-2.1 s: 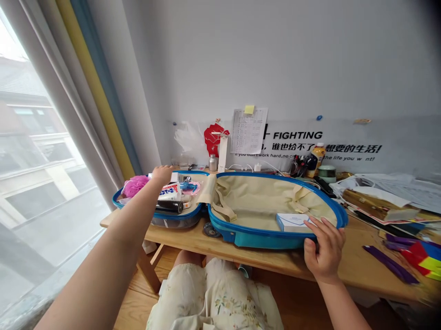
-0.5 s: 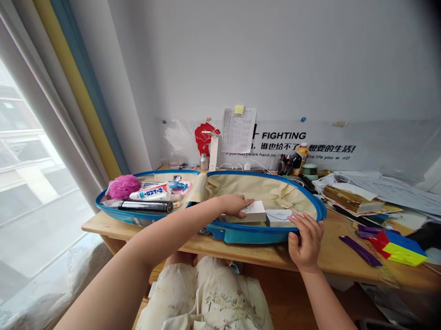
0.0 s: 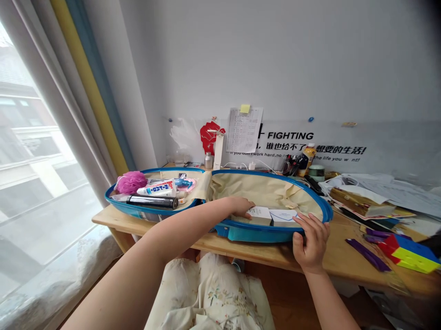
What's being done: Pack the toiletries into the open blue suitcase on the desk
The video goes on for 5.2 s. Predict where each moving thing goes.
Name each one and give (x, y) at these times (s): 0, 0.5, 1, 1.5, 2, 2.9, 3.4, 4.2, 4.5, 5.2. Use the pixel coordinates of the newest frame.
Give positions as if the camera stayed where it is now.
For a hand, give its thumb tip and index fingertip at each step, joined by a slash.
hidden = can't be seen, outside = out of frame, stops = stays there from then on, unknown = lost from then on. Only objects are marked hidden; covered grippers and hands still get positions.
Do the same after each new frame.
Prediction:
glossy black bottle: (153, 202) (153, 202) (158, 200) (187, 166) (263, 214) (251, 221) stops
left hand: (248, 219)/(253, 207) (236, 185)/(240, 182) (156, 208)/(170, 195) (192, 177)/(190, 158) (269, 227)/(268, 202) (241, 222)/(247, 215) (206, 174)/(210, 169) (148, 198)/(153, 186) (146, 197)/(151, 185) unknown

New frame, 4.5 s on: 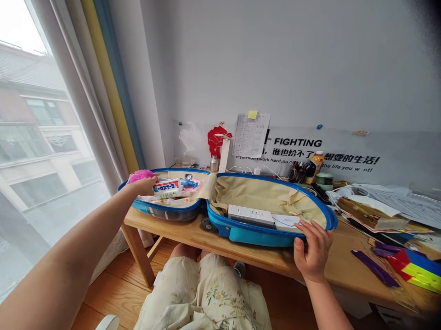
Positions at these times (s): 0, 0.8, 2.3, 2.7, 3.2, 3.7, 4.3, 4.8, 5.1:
toothpaste tube: (165, 187) hidden (273, 205) stops
small blue bottle: (189, 183) (189, 183) (189, 183) (189, 183) (192, 177) (260, 182) (266, 198) stops

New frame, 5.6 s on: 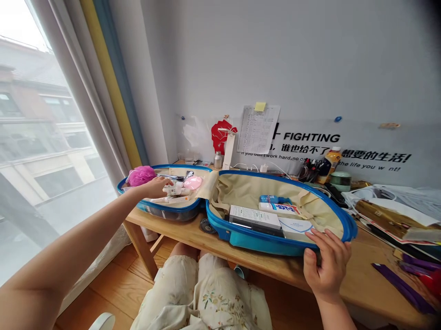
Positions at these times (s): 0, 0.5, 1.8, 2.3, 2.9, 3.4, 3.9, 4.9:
white bottle with green print: (172, 191) (172, 182) (244, 202) stops
small clear bottle: (167, 182) (167, 182) (167, 182) (169, 182) (171, 183) (171, 170) (247, 187) (246, 198)
left hand: (165, 193)/(172, 185) (172, 186)/(173, 180) (241, 204)/(244, 201) (186, 176)/(194, 173) (163, 188)/(171, 180) (167, 174)/(173, 166) (234, 188)/(241, 181) (237, 199)/(244, 194)

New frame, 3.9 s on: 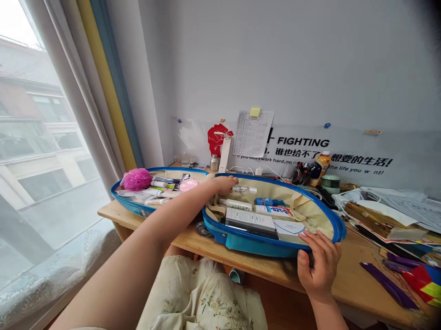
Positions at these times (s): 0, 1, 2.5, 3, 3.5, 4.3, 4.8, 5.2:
small clear bottle: (243, 190) (241, 201) stops
slim beige box: (170, 194) (170, 194) (222, 175) (243, 192) (242, 195) stops
small pale pink box: (156, 202) (156, 202) (156, 202) (156, 202) (156, 202) (156, 202) (156, 202) (191, 177)
left hand: (230, 191)/(236, 184) (233, 202)/(240, 197) (215, 178)/(218, 173) (237, 192)/(239, 188) (238, 196)/(238, 190) (223, 170)/(229, 168) (177, 198)/(174, 198) (191, 184)/(189, 181)

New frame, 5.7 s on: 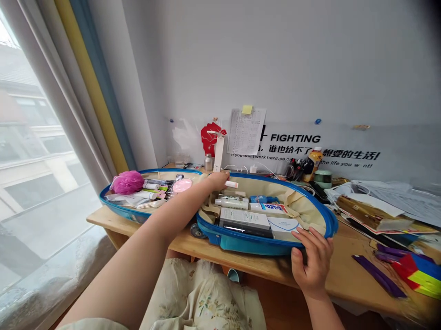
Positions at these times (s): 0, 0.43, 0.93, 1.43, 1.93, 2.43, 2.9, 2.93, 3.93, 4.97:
round pink puff in wrapper: (182, 185) (182, 185) (182, 185) (194, 174) (210, 160) (290, 223) (285, 224) stops
pack of cotton swabs: hidden hidden hidden hidden (151, 204) (151, 204) (151, 204) (151, 204) (157, 202) (241, 182)
left hand: (225, 188)/(227, 180) (230, 192)/(229, 186) (193, 172)/(196, 168) unknown
right hand: (295, 247)/(290, 233) (296, 247)/(290, 234) (295, 246)/(290, 234) (295, 247)/(290, 233) (295, 246)/(290, 233) (296, 246)/(292, 234) (297, 245)/(293, 236) (297, 245)/(293, 236) (285, 245)/(288, 235) (287, 246)/(288, 235)

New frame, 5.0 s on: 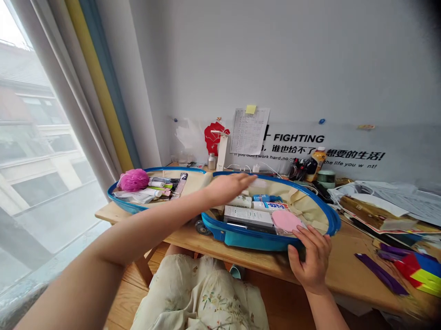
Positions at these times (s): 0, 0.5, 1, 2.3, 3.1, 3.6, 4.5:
pack of cotton swabs: (247, 179) (293, 224) (286, 222) stops
small white bottle: (166, 192) (166, 192) (166, 192) hidden (169, 189) (246, 197) (245, 201)
left hand: (243, 185)/(253, 176) (281, 230)/(294, 226) (273, 214)/(290, 215) (176, 190)/(178, 189) (174, 189)/(172, 190) (243, 200)/(240, 197) (242, 203)/(241, 204)

